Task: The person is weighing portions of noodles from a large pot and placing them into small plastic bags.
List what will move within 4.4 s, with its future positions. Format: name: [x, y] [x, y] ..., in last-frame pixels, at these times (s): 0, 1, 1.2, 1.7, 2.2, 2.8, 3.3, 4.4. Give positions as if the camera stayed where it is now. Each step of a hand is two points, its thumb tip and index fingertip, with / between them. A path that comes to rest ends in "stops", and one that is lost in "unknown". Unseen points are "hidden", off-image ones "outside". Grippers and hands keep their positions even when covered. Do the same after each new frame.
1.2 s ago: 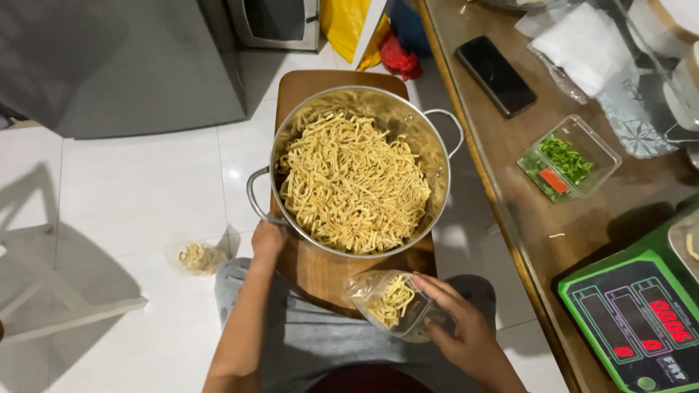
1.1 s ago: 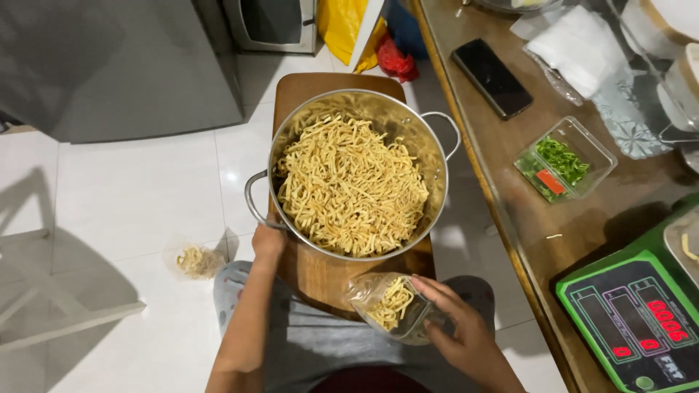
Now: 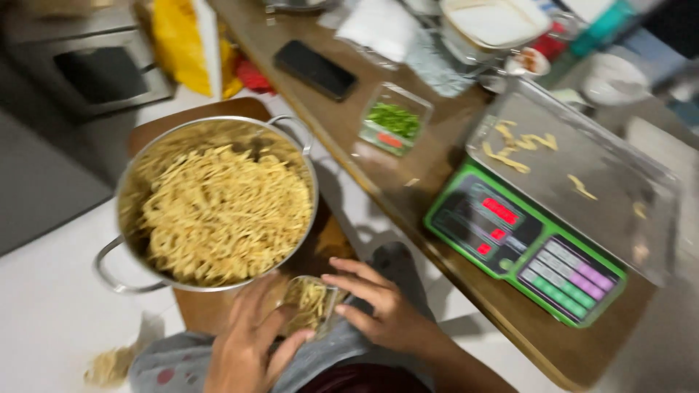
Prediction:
small clear plastic bag of noodles: [307, 305] [309, 308] [309, 308] [310, 309] [305, 315] [302, 319] [305, 314] [307, 314]
small clump of noodles: [526, 142] [504, 148] [513, 152] [549, 149] [415, 229] hidden hidden hidden
pinch of loose noodle strands: [582, 188] [582, 188] [582, 188] [582, 188] [582, 188] [582, 188] [570, 182] [490, 141]
left hand: [310, 330]/[295, 309] [302, 321]/[295, 287] [303, 322]/[296, 289] [302, 323]/[295, 286] [313, 342]/[291, 284] stops
right hand: [342, 306]/[327, 279] [509, 161]/[492, 141] [516, 161]/[505, 151] [541, 152]/[541, 147] [400, 246]/[397, 230] [468, 180]/[451, 170] [564, 179]/[574, 180] [491, 145]/[484, 137]

